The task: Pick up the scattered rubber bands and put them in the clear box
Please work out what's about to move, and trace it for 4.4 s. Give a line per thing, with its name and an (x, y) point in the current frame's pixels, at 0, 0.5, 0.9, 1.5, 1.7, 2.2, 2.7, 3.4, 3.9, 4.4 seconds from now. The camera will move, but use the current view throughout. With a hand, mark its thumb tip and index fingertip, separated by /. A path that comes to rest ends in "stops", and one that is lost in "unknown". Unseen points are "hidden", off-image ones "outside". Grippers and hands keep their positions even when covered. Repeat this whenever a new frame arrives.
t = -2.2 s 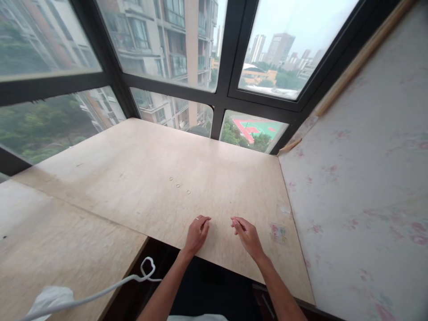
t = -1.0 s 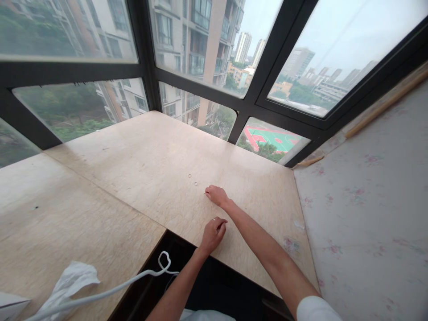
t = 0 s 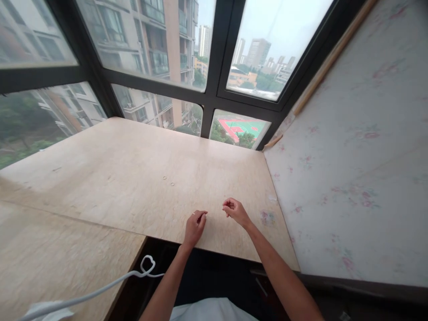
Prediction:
small rubber band: (223, 205) (277, 218) (276, 219) (265, 216) (265, 217) hidden hidden hidden hidden hidden
left hand: (204, 215)/(208, 213) (206, 214)/(208, 213) (206, 214)/(208, 213) (206, 214)/(208, 213) (207, 214)/(208, 213) (207, 214)/(208, 213) (208, 214)/(209, 212) (208, 214)/(209, 213) (183, 191)/(185, 190) (160, 178)/(162, 177)
right hand: (224, 207)/(224, 207) (279, 220)/(277, 219) (278, 222)/(274, 219) (269, 218)/(266, 222) (269, 218)/(267, 222) (270, 217)/(268, 220) (288, 220)/(285, 223) (285, 223)/(283, 224) (264, 238)/(261, 236) (263, 238)/(263, 236)

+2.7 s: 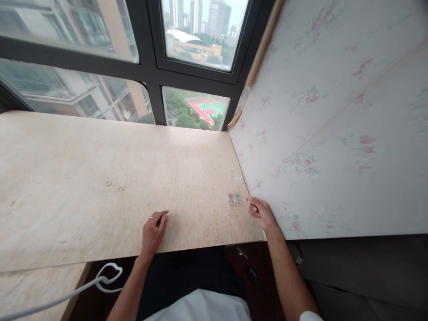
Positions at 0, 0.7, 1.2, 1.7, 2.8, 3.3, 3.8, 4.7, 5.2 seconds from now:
small rubber band: (108, 184) (108, 184) (108, 184) (106, 186) (148, 174) (232, 189) (239, 196) hidden hidden
left hand: (166, 215)/(169, 213) (166, 215)/(169, 213) (129, 197)/(135, 195) (99, 187)/(104, 185) (146, 172)/(144, 175) (232, 192)/(232, 193) (240, 198)/(239, 199) (155, 211)/(158, 211) (144, 220)/(148, 219)
right hand: (249, 199)/(247, 202) (248, 202)/(247, 203) (230, 221)/(230, 219) (230, 221)/(231, 218) (230, 221)/(229, 219) (231, 220)/(227, 218) (232, 221)/(227, 219) (208, 211)/(206, 210) (119, 196)/(117, 192)

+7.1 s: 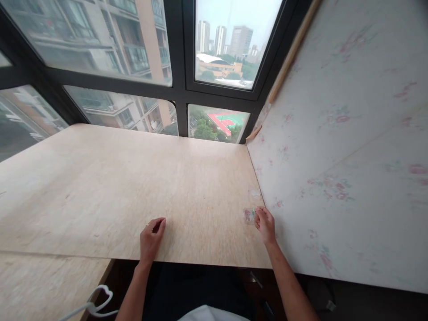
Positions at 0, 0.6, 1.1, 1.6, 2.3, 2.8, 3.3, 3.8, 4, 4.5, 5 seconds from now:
clear plastic lid with white label: (253, 193) (253, 193) (253, 193) (253, 193) (253, 193) (251, 191) (247, 187) (244, 212) (242, 218) (250, 216) (251, 214)
left hand: (165, 221)/(164, 221) (166, 222)/(165, 222) (165, 222)/(164, 222) (165, 223)/(165, 222) (199, 223)/(194, 231) (199, 224)/(190, 233) (198, 222)/(189, 233) (230, 230)/(217, 204) (239, 233)/(230, 200) (249, 228)/(245, 203) (253, 222)/(248, 204)
right hand: (256, 208)/(257, 213) (263, 212)/(262, 213) (233, 228)/(237, 240) (227, 227)/(233, 241) (227, 225)/(233, 238) (247, 197)/(249, 182) (253, 187)/(247, 178) (254, 200)/(232, 201) (252, 202)/(229, 205) (253, 229)/(259, 207) (257, 222)/(261, 205)

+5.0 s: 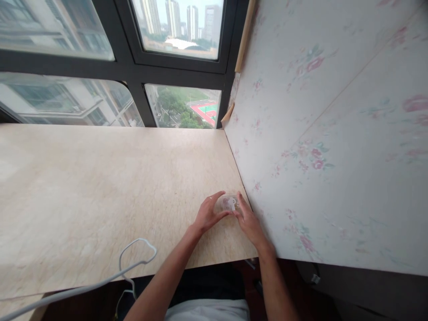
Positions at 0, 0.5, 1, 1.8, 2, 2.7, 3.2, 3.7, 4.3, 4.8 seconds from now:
left hand: (230, 212)/(224, 192) (231, 214)/(226, 194) (230, 214)/(225, 194) (230, 214)/(224, 194) (230, 214)/(225, 194) (227, 215)/(224, 194) (230, 214)/(225, 196) (230, 215)/(225, 197) (226, 215)/(217, 195) (178, 234)/(182, 230)
right hand: (235, 211)/(238, 192) (237, 209)/(240, 193) (236, 209)/(239, 194) (235, 210)/(238, 194) (234, 210)/(238, 194) (233, 212)/(231, 198) (233, 211)/(230, 199) (233, 210)/(231, 196) (238, 211)/(240, 197) (220, 238)/(217, 232)

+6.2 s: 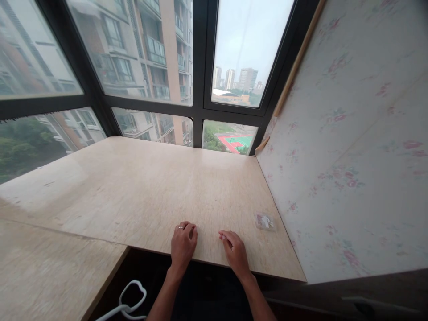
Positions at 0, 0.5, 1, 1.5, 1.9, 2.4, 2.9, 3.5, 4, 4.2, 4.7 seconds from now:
clear plastic lid with white label: (265, 221) (265, 221) (265, 221) (263, 221) (217, 221) (191, 222) (179, 224) (211, 212) (245, 230) (248, 229) (269, 217)
clear plastic box: (265, 222) (265, 222) (265, 222) (263, 222) (217, 221) (190, 223) (177, 225) (141, 213) (125, 195) (140, 196) (222, 218)
bunch of colorful rubber bands: hidden hidden hidden hidden hidden hidden hidden (141, 211) (147, 195) stops
left hand: (195, 227)/(196, 228) (194, 225)/(195, 225) (195, 228)/(194, 228) (195, 229)/(195, 228) (211, 232)/(209, 218) (195, 231)/(194, 215) (182, 231)/(183, 217) (139, 213)/(141, 206) (137, 194)/(123, 191) (148, 198)/(134, 192) (227, 227)/(219, 205)
right hand: (225, 236)/(218, 233) (224, 235)/(217, 233) (234, 237)/(229, 229) (264, 228)/(259, 210) (221, 230)/(223, 207) (195, 225)/(193, 211) (181, 226)/(177, 226) (213, 213)/(210, 207) (250, 227)/(241, 225) (252, 227)/(246, 222) (269, 217)/(276, 205)

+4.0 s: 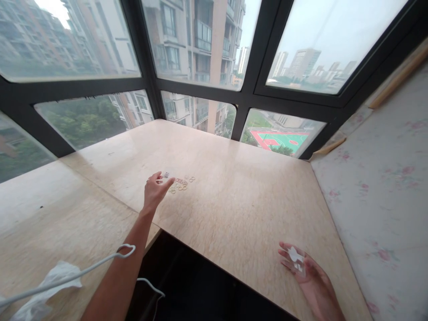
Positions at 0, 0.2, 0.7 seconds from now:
clear plastic lid with white label: (296, 259) (299, 259) (337, 255)
clear plastic box: (164, 177) (177, 182) (265, 234)
left hand: (175, 178)/(162, 172) (185, 186)/(172, 176) (270, 247)/(262, 215)
right hand: (305, 258)/(288, 248) (309, 260)/(295, 246) (340, 256)/(351, 241)

